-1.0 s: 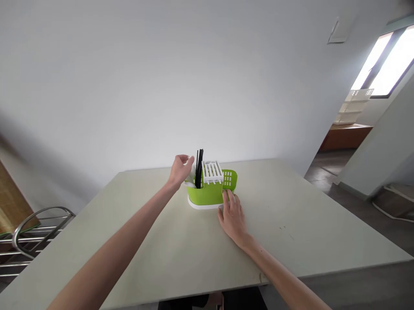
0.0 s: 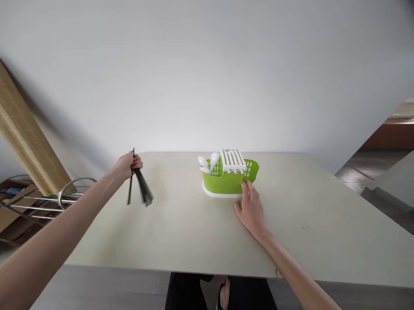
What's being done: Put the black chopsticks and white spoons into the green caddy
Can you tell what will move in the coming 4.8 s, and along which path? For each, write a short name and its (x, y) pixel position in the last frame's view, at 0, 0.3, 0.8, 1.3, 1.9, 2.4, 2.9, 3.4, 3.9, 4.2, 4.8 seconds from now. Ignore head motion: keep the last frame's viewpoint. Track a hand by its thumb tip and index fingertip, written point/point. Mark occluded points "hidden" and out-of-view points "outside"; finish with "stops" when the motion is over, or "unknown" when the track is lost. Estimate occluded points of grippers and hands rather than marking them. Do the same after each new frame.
bunch of black chopsticks: (139, 179) (112, 217) (115, 221) (122, 212) stops
bunch of white spoons: (208, 164) (208, 164) (208, 164) (208, 164) (215, 158) (218, 155) (215, 154) (167, 161) (135, 214) (139, 215) (143, 209)
left hand: (136, 152)/(129, 153) (134, 180)/(127, 187) (147, 190)/(144, 184) (157, 188)/(153, 177) (218, 163)/(210, 150) (217, 158)/(213, 152) (216, 155)/(211, 150) (160, 145)/(159, 150) (154, 196)/(147, 198) (157, 196)/(150, 197) (158, 184)/(155, 190)

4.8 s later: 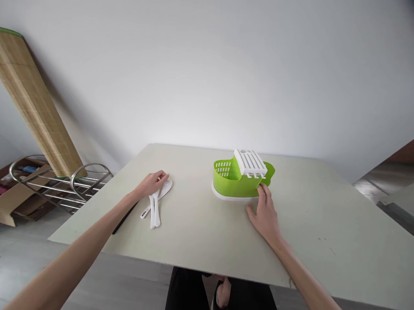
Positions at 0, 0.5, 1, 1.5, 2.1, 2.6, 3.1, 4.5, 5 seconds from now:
green utensil caddy: (242, 177) (242, 177) (242, 177) (208, 162) (174, 156) (169, 155) stops
left hand: (170, 176)/(166, 181) (175, 152)/(175, 157) (270, 176)/(272, 160) (208, 157)/(214, 146) (173, 154)/(172, 142) (213, 221)/(214, 203) (212, 220)/(215, 205) (174, 174)/(171, 153) (161, 158)/(158, 140)
right hand: (251, 203)/(257, 184) (252, 202)/(257, 183) (255, 202)/(259, 182) (258, 203)/(267, 182) (254, 205)/(258, 190) (255, 205)/(257, 196) (253, 204)/(252, 199) (252, 203)/(248, 202) (252, 203)/(248, 202)

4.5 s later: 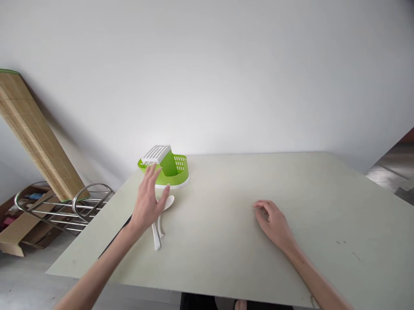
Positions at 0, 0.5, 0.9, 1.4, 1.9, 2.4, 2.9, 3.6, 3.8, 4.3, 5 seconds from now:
green utensil caddy: (164, 168) (164, 168) (164, 168) (164, 168) (167, 166) (178, 164) (199, 160) (248, 160) stops
bunch of black chopsticks: (116, 237) (116, 237) (116, 237) (116, 237) (116, 237) (116, 237) (116, 237) (116, 237) (116, 237) (116, 237) (124, 227)
left hand: (170, 189)/(164, 168) (157, 173)/(151, 155) (159, 178)/(154, 158) (155, 174)/(151, 153) (156, 172)/(153, 152) (167, 169)/(165, 148) (192, 164)/(192, 144) (246, 163)/(255, 139) (238, 164)/(245, 136) (139, 211)/(135, 203) (137, 222)/(132, 221)

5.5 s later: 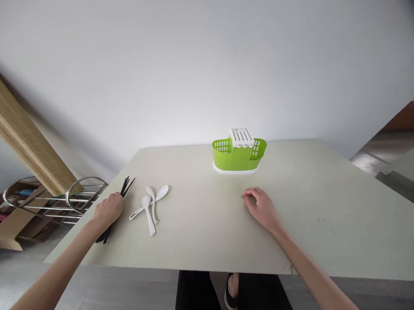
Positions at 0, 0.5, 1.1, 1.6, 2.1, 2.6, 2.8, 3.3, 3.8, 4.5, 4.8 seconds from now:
bunch of black chopsticks: (115, 209) (119, 195) (226, 191) (245, 181) (231, 185) (205, 194) (211, 197) (210, 206) stops
bunch of white spoons: (149, 205) (149, 205) (149, 205) (149, 205) (149, 205) (149, 205) (149, 205) (149, 205) (157, 197) (152, 195) (153, 195)
left hand: (118, 203)/(121, 205) (127, 180)/(124, 186) (224, 174)/(216, 184) (236, 168)/(235, 174) (230, 174)/(227, 183) (214, 194)/(208, 193) (217, 198)/(217, 199) (162, 203)/(147, 214) (158, 202)/(152, 214) (147, 200)/(142, 203) (152, 204)/(141, 211)
right hand: (248, 198)/(243, 198) (249, 196)/(243, 196) (247, 193)/(242, 194) (242, 191)/(235, 195) (233, 202)/(229, 204) (237, 215)/(232, 210) (239, 216)/(234, 212) (237, 217)/(233, 214) stops

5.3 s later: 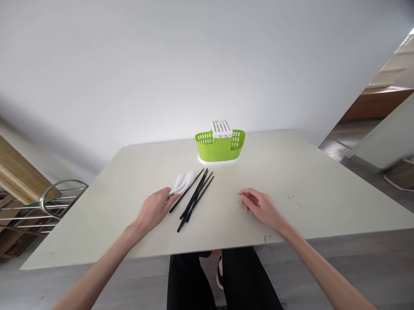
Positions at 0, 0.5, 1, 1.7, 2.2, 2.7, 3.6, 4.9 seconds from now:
green utensil caddy: (220, 144) (220, 144) (220, 144) (220, 144) (220, 144) (220, 144) (228, 150) (228, 152)
bunch of white spoons: (180, 185) (242, 184) (246, 185) (238, 193) stops
left hand: (179, 193)/(168, 203) (239, 192)/(230, 193) (242, 195)/(235, 193) (232, 200)/(223, 194) (188, 189)/(183, 189) (186, 197)/(181, 193) (187, 192)/(183, 189) (209, 197)/(202, 202)
right hand: (242, 196)/(239, 197) (269, 195)/(264, 197) (271, 195)/(265, 196) (269, 196)/(264, 198) (270, 189)/(266, 191) (239, 155)/(232, 141) (250, 166)/(243, 158) (228, 173)/(220, 173)

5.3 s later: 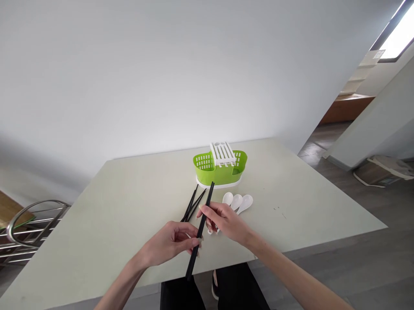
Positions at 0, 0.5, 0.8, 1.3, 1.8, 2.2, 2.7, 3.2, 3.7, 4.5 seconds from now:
pair of black chopsticks: (201, 230) (197, 237) (192, 242) (190, 236) (208, 137) (206, 149) (206, 153) stops
left hand: (202, 241)/(199, 246) (198, 258)/(189, 268) (192, 260)/(178, 275) (190, 253)/(178, 269) (164, 198)/(164, 191) (166, 203)/(168, 202) (167, 204)/(169, 207) (169, 206)/(172, 208) (189, 220)/(182, 218) (170, 220)/(168, 229)
right hand: (203, 205)/(198, 219) (199, 208)/(203, 219) (195, 207)/(199, 218) (193, 206)/(198, 214) (214, 122)/(222, 132) (203, 134)/(208, 139) (203, 139)/(208, 143) (196, 177)/(192, 180) (204, 236)/(203, 238) (212, 239)/(210, 239)

